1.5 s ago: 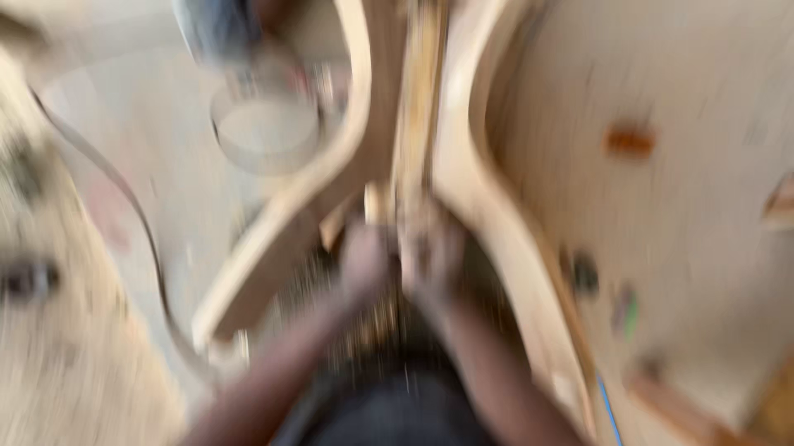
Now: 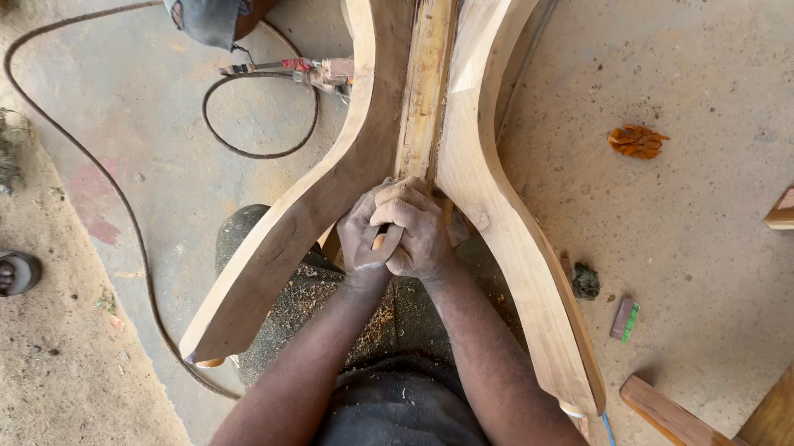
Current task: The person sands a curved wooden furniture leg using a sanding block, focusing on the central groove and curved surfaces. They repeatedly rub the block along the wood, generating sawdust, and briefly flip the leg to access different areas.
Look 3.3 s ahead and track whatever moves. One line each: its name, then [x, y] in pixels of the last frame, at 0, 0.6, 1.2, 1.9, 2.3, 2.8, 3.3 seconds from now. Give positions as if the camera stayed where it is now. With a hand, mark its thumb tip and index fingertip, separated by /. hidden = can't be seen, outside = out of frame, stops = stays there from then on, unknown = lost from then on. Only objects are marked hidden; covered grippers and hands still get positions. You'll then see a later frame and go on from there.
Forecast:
flat metal scraper blade: [386, 244] [376, 222] [382, 221] [418, 248] [401, 300] [394, 287] [401, 255]
left hand: [382, 208]/[385, 200] [381, 214]/[383, 203] [393, 223]/[396, 219] [406, 231]/[412, 201] [400, 258]/[404, 244] [402, 252]/[406, 246] [404, 238]/[408, 228]
right hand: [358, 234]/[369, 227] [342, 240]/[370, 230] [363, 244]/[382, 225] [412, 235]/[411, 231] [405, 265]/[399, 272] [412, 241]/[402, 248] [414, 237]/[411, 237]

